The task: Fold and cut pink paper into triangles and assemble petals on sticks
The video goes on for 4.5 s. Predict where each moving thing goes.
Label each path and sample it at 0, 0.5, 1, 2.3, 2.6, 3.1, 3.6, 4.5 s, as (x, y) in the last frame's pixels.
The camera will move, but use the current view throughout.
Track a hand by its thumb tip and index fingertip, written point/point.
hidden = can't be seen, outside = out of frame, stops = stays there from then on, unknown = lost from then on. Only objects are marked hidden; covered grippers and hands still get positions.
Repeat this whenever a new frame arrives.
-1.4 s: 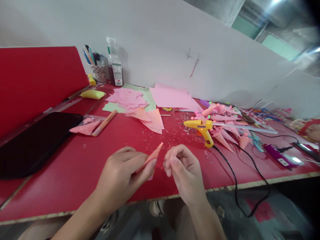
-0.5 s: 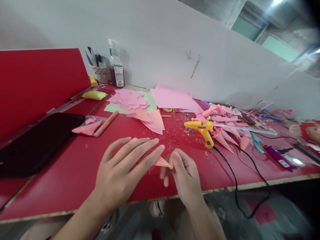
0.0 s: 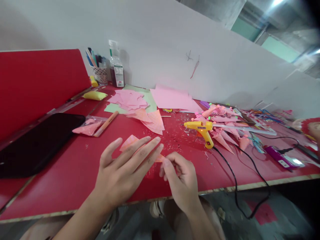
left hand: (146, 156)/(166, 147) (142, 155)/(165, 149) (142, 155)/(162, 148) (144, 149)/(146, 142) (146, 150)/(148, 144) (145, 151)/(148, 146) stops
right hand: (163, 159)/(162, 173) (166, 156)/(160, 165) (166, 156)/(162, 162) (159, 157)/(162, 160) (164, 152)/(162, 164) (161, 155)/(154, 154) (159, 157)/(155, 156) (159, 160)/(158, 163)

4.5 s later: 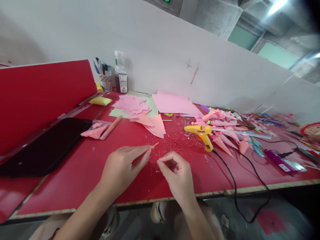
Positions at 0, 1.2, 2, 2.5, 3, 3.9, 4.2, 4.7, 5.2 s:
peach-pink folded paper cone: (146, 150) (153, 166) (155, 172) (155, 172) (154, 166) (151, 161) (152, 161) (156, 159) (157, 158)
left hand: (148, 153)/(150, 150) (155, 159)/(152, 165) (157, 162)/(147, 173) (156, 165)/(146, 174) (159, 183)/(161, 148) (156, 164)/(151, 163) (155, 164)/(150, 164) (153, 166)/(149, 156) (156, 167)/(151, 163)
right hand: (161, 161)/(159, 165) (167, 156)/(164, 160) (171, 154)/(170, 168) (176, 150)/(170, 169) (174, 148)/(171, 160) (158, 170)/(158, 164) (156, 169)/(156, 166) (166, 155)/(162, 164) (166, 156)/(163, 166)

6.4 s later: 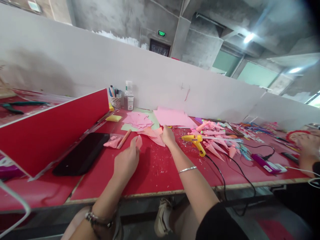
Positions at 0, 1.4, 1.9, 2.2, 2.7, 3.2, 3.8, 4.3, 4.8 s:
pink paper square: (158, 137) (165, 165) (160, 166) (161, 168) (161, 168) (147, 154) (154, 156) (159, 167) (160, 162)
left hand: (136, 149)/(135, 139) (156, 178)/(170, 165) (156, 182)/(162, 179) (160, 178)/(163, 177) (155, 182)/(165, 175) (142, 160)/(146, 154) (149, 166)/(154, 160) (149, 178)/(160, 174) (156, 171)/(158, 174)
right hand: (162, 133)/(162, 127) (173, 174)/(171, 175) (170, 178)/(167, 177) (172, 177)/(168, 177) (172, 176)/(169, 176) (161, 184)/(157, 170) (174, 170)/(179, 157) (170, 176)/(168, 176) (171, 174)/(168, 175)

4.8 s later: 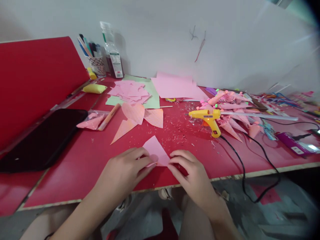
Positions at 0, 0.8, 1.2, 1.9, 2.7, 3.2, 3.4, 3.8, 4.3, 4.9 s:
left hand: (151, 163)/(154, 163) (151, 159)/(146, 163) (150, 159)/(146, 163) (149, 161)/(146, 165) (148, 160)/(139, 167) (147, 159)/(146, 158) (141, 160)/(149, 152) (148, 165)/(147, 153) (153, 162)/(140, 166) (145, 160)/(141, 159)
right hand: (172, 166)/(168, 166) (169, 163)/(168, 165) (171, 162)/(169, 165) (177, 162)/(171, 160) (168, 161)/(169, 165) (172, 162)/(169, 162) (172, 162)/(168, 163) (166, 166)/(166, 164) (167, 160)/(167, 165) (173, 161)/(171, 163)

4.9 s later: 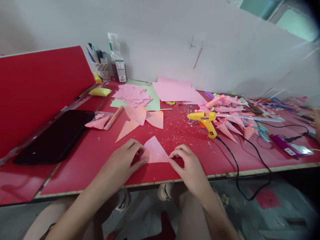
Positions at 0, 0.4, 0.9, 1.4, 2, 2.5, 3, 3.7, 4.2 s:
pink paper square: (154, 151) (152, 151) (161, 148) (161, 152) (163, 161) (161, 168) (161, 159) stops
left hand: (146, 157)/(143, 156) (141, 158)/(148, 144) (151, 165)/(158, 157) (154, 175)/(159, 157) (155, 180)/(158, 161) (154, 183)/(157, 163) (151, 169)/(151, 170) (152, 165)/(140, 167) (143, 162)/(150, 157)
right hand: (172, 159)/(170, 160) (172, 163)/(159, 158) (158, 173)/(154, 160) (154, 188)/(162, 152) (164, 184)/(159, 165) (165, 180)/(158, 169) (167, 168)/(161, 167) (162, 158)/(166, 161) (164, 156)/(167, 160)

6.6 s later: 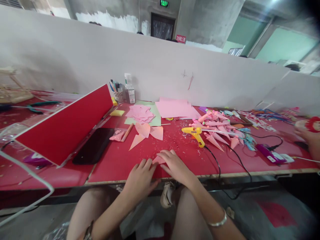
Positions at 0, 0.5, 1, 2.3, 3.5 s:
pink paper square: (159, 159) (158, 159) (163, 154) (160, 150) (160, 150)
yellow hot glue gun: (194, 133) (194, 133) (194, 133) (182, 147) (181, 143)
left hand: (156, 178)/(156, 164) (150, 165)/(150, 166) (158, 172)/(163, 163) (156, 160)/(161, 154) (156, 160)/(160, 153)
right hand: (163, 164)/(157, 154) (160, 161)/(158, 157) (175, 153)/(171, 154) (186, 155)/(188, 147) (188, 149)/(186, 142)

